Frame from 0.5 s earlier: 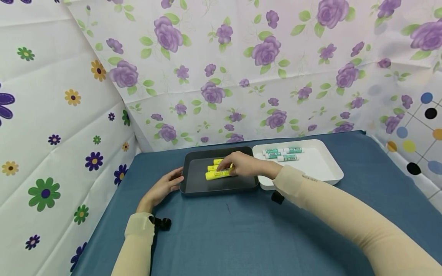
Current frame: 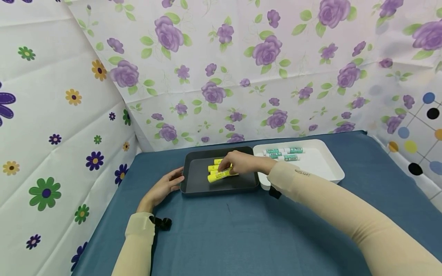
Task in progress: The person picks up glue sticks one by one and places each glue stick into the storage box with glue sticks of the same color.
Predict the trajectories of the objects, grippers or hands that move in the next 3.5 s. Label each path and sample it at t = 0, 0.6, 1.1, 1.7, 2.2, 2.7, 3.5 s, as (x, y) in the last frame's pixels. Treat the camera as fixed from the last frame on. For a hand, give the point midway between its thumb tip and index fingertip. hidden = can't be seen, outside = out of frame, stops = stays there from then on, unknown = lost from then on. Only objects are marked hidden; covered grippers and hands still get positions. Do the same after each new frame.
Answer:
yellow glue stick: (221, 175) (225, 180) (224, 180) (225, 181) (226, 184) stops
right hand: (221, 171) (226, 175) (225, 175) (224, 176) (226, 177) (226, 175) (240, 164)

